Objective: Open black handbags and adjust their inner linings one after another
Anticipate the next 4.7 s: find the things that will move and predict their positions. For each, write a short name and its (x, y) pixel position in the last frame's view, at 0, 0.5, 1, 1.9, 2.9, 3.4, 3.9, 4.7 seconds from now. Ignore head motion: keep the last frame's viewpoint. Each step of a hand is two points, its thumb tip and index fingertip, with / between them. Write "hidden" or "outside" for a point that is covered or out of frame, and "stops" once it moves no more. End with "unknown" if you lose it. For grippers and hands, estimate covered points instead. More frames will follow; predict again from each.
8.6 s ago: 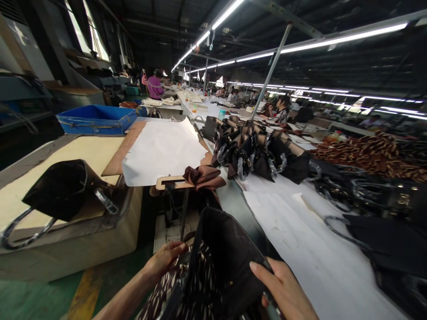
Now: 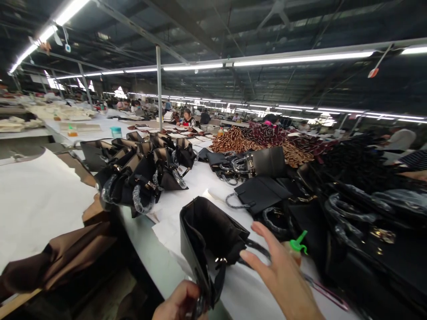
black handbag with plastic-wrapped handles: (210, 244) (166, 296) outside outside outside outside outside outside
right hand: (251, 248)/(256, 227) (191, 261)/(192, 268) outside outside outside outside outside outside

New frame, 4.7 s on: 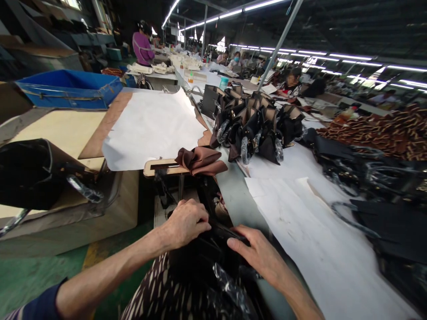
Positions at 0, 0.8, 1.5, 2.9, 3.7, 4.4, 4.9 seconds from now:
black handbag with plastic-wrapped handles: (212, 262) (219, 259) (215, 256) (214, 257) (241, 240) (262, 288) (283, 301)
left hand: (209, 226)/(207, 232) (214, 223)/(210, 229) (208, 219)/(206, 226) (209, 216)/(208, 221) (217, 213)/(212, 186) (203, 231)/(228, 231) (254, 242)/(255, 237)
right hand: (229, 239)/(230, 245) (238, 228)/(232, 229) (231, 225)/(228, 230) (232, 224)/(227, 226) (257, 215)/(258, 225) (287, 262)/(314, 292) (304, 270)/(333, 301)

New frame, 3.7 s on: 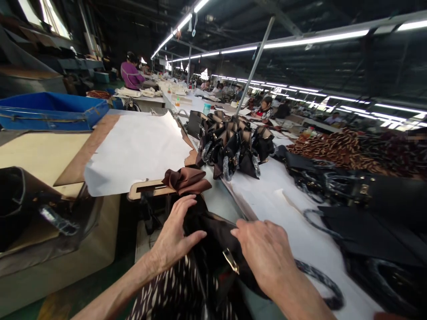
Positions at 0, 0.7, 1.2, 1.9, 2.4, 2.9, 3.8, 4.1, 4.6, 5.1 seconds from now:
black handbag with plastic-wrapped handles: (223, 253) (242, 297) (260, 305) (269, 309) (271, 312) (269, 313) (250, 309) (246, 310) (246, 310) (237, 308)
left hand: (202, 230)/(197, 204) (189, 250)/(213, 247) (234, 253)/(235, 248) (238, 248)/(234, 250) (239, 249)/(232, 252) (242, 245)/(248, 251) (236, 251)/(240, 260) (236, 250)/(240, 259) (236, 253)/(240, 262) (233, 253)/(236, 262)
right hand: (237, 228)/(239, 238) (262, 268)/(283, 291) (276, 273)/(297, 297) (283, 274)/(308, 296) (284, 277)/(311, 296) (284, 282)/(307, 296) (278, 276)/(271, 273) (274, 268)/(267, 273) (274, 266)/(266, 273) (272, 278)/(260, 281)

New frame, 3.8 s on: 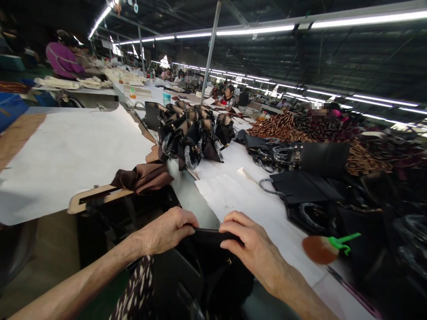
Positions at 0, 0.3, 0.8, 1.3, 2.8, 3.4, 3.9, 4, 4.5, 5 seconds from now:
black handbag with plastic-wrapped handles: (204, 276) (201, 278) (200, 278) (194, 280) (203, 284) (205, 284) (205, 286) (205, 286) (205, 290) (208, 292)
left hand: (192, 231)/(197, 238) (193, 230)/(197, 237) (192, 233)/(196, 240) (189, 234)/(194, 241) (190, 236)/(193, 242) (191, 239)/(193, 244) (190, 239)/(190, 244) (190, 239)/(192, 244) (193, 244)/(194, 252) (194, 246)/(194, 255)
right hand: (228, 239)/(221, 239) (226, 234)/(220, 241) (225, 232)/(219, 241) (225, 242)/(216, 249) (218, 243)/(223, 253) (222, 236)/(219, 248) (229, 234)/(226, 241) (227, 239)/(228, 248) (225, 242)/(232, 254) (222, 251)/(229, 261)

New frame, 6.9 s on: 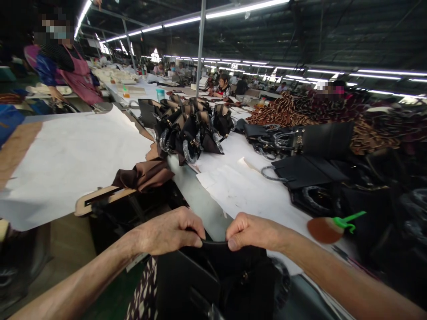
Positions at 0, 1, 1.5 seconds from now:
black handbag with plastic-wrapped handles: (215, 284) (212, 262) (210, 254)
left hand: (202, 244)/(202, 252) (201, 225)/(173, 195) (175, 241)/(190, 225)

